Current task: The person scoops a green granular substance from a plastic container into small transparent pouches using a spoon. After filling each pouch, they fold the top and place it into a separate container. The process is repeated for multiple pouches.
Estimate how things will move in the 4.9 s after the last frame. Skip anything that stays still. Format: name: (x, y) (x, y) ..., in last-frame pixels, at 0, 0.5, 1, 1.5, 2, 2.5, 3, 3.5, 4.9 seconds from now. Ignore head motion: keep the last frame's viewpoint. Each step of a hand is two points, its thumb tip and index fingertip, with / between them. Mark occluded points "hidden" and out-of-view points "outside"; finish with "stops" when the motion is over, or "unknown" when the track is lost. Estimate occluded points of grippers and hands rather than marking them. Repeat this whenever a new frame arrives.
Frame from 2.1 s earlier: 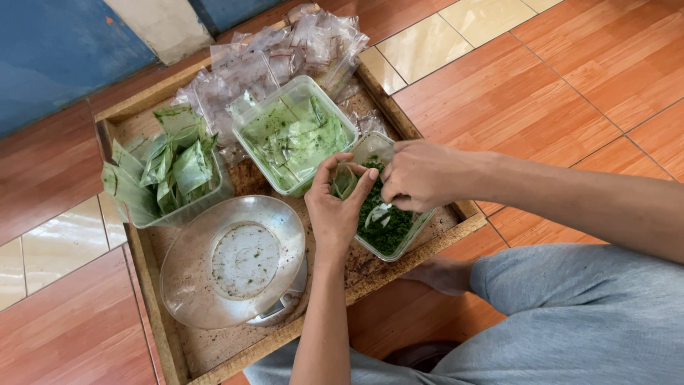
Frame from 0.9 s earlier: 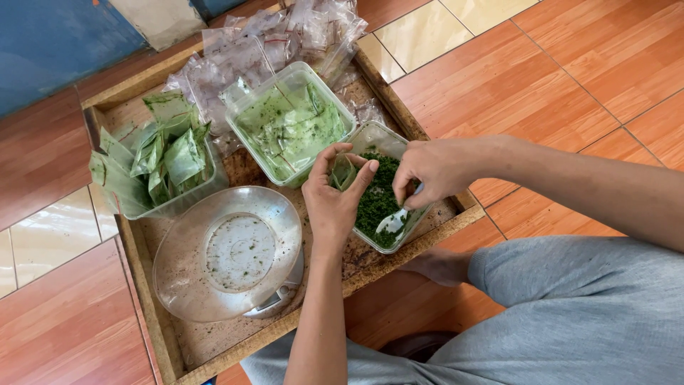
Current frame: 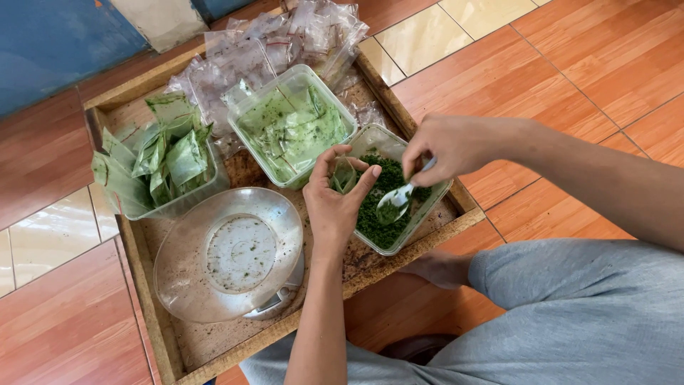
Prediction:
white plastic spoon: (409, 187) (392, 139) (389, 140) (410, 172) (398, 177) (387, 181) stops
small transparent pouch: (343, 176) (356, 175) (357, 178) (349, 172) (369, 179) (371, 166) (373, 148) (372, 134) (366, 155)
left hand: (374, 166)/(350, 147) (388, 179)/(356, 145) (388, 178)/(357, 143) (375, 168)/(353, 140) (382, 169)/(353, 127) (384, 189)/(358, 128) (392, 181)/(373, 149) (367, 171)/(357, 149) (385, 177)/(332, 137)
right hand: (414, 183)/(413, 184) (398, 142)/(394, 139) (396, 142)/(391, 139) (417, 171)/(422, 169) (382, 170)/(367, 162) (386, 159)/(382, 161) (384, 132)/(391, 134) (384, 114)/(387, 115) (378, 136)/(373, 137)

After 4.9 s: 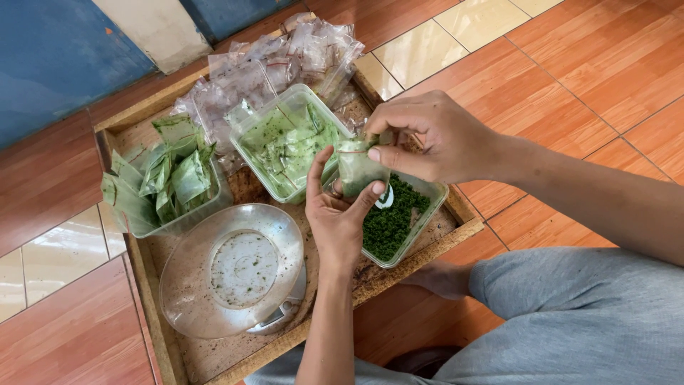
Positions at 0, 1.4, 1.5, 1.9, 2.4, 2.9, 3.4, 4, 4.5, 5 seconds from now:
small transparent pouch: (361, 168) (361, 164) (361, 167) (366, 165) (365, 160) (345, 162) (262, 198) (259, 272) (263, 268) (250, 264)
left hand: (381, 188)/(330, 151) (366, 189)/(335, 153) (366, 186)/(333, 151) (366, 192)/(336, 151) (388, 197)/(316, 150) (365, 196)/(286, 166) (385, 200)/(377, 201) (385, 233)/(367, 209) (377, 242)/(358, 221) (382, 213)/(359, 190)
right hand: (370, 150)/(366, 150) (376, 143)/(373, 142) (375, 146)/(370, 146) (377, 141)/(373, 142) (377, 138)/(377, 142) (358, 137)/(355, 142) (276, 188)/(267, 194) (289, 280)/(275, 277) (300, 276)/(275, 265) (255, 256)/(248, 255)

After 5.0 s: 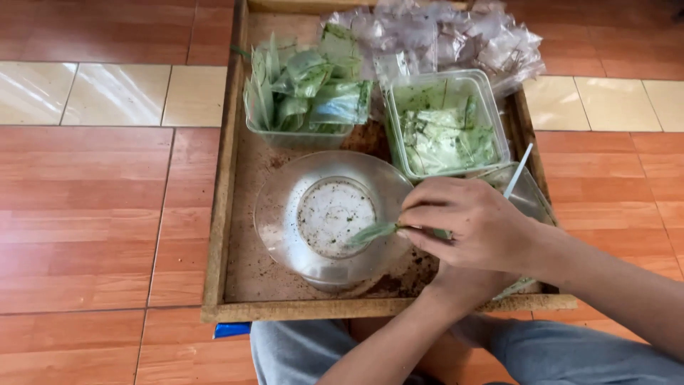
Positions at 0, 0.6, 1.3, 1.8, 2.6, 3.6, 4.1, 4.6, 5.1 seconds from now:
small transparent pouch: (376, 232) (332, 97) (326, 101) stops
small transparent pouch: hidden hidden hidden hidden hidden (538, 235) (524, 220) (523, 232) (520, 233)
left hand: (515, 249)/(495, 212) (522, 249)/(509, 244) (525, 249)/(507, 246) (530, 245)/(533, 232) (536, 245)/(537, 231) (614, 272)/(580, 217) (539, 239)/(533, 208) (551, 249)/(550, 214) (552, 256)/(544, 234)
right hand: (404, 232)/(400, 228) (357, 80)/(353, 89) (395, 136)/(389, 115) (445, 160)/(455, 132) (462, 156)/(460, 160) (542, 225)/(520, 221) (560, 238)/(545, 228) (547, 241)/(528, 237) (553, 260)/(539, 258)

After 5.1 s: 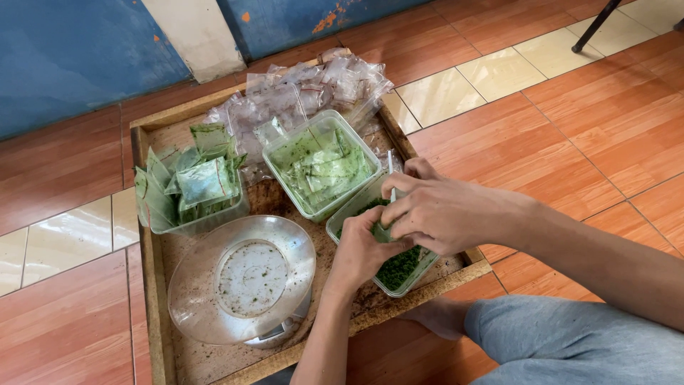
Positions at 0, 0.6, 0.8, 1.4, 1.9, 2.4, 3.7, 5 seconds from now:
white plastic spoon: (392, 189) (392, 189) (401, 208) (388, 199) (394, 201) (400, 203) hidden (407, 208)
small transparent pouch: (381, 230) (365, 212) (360, 211) (356, 214) (359, 216) stops
left hand: (416, 238)/(407, 222) (395, 203)/(383, 196) (386, 202)/(376, 196) (377, 200)/(372, 197) (381, 200)/(375, 196) (379, 202)/(372, 198) (383, 204)/(376, 199) (389, 206)/(376, 203)
right hand: (403, 243)/(398, 245) (415, 204)/(404, 207) (417, 205)/(409, 208) (396, 202)/(402, 206) (384, 221)/(400, 220) (408, 199)/(414, 198) (391, 237)/(391, 236) (426, 205)/(430, 208)

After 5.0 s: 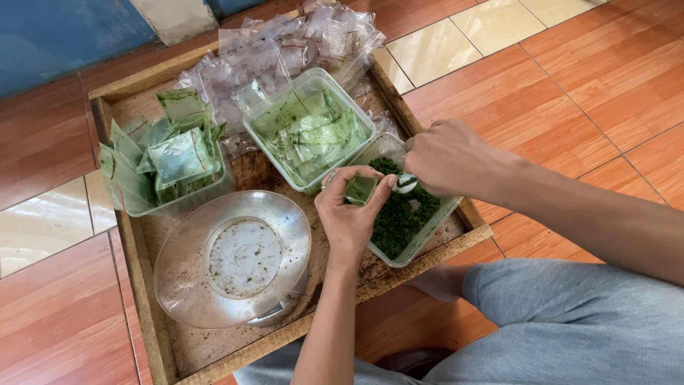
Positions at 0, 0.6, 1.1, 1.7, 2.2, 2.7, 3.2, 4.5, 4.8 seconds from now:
white plastic spoon: (408, 175) (407, 189) (443, 153) (419, 145) (408, 155) (430, 148) (400, 191) (414, 145) (406, 156)
small transparent pouch: (359, 190) (359, 187) (362, 186) (379, 185) (377, 184) (368, 184) (365, 181) (378, 186) (378, 186)
left hand: (391, 174)/(376, 171) (388, 172)/(372, 168) (389, 172)/(374, 171) (409, 179)/(384, 190) (407, 183)/(390, 160) (396, 174)/(385, 172) (389, 169)/(378, 163) (402, 177)/(390, 170) (404, 176)/(390, 168)
right hand: (428, 171)/(431, 174) (408, 192)/(412, 194) (445, 148)/(455, 155) (421, 148)/(420, 149) (415, 158)/(412, 157) (439, 146)/(446, 153) (407, 191)/(419, 188) (419, 146)/(408, 151) (415, 153)/(405, 156)

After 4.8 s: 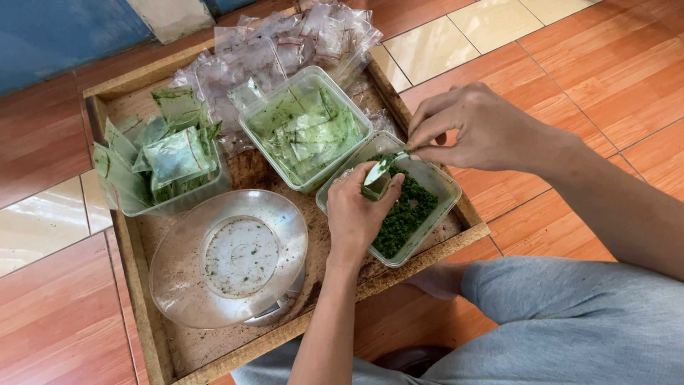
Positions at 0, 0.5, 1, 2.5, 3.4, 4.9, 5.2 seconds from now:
white plastic spoon: (403, 155) (420, 95) (426, 91) (410, 175) (421, 179) (405, 168) (405, 168)
small transparent pouch: (375, 185) (370, 188) (380, 187) (272, 223) (285, 241) (275, 242) (265, 220)
left hand: (402, 176)/(388, 167) (397, 179)/(392, 164) (418, 187)/(413, 177) (307, 200)/(288, 184) (415, 203)/(408, 178) (409, 199)/(393, 197) (401, 199)/(399, 200)
right hand: (412, 152)/(402, 156) (418, 98)/(419, 96) (422, 95)/(423, 90) (409, 171)/(408, 171) (414, 185)/(398, 177) (275, 237)/(272, 236) (250, 206)/(245, 203)

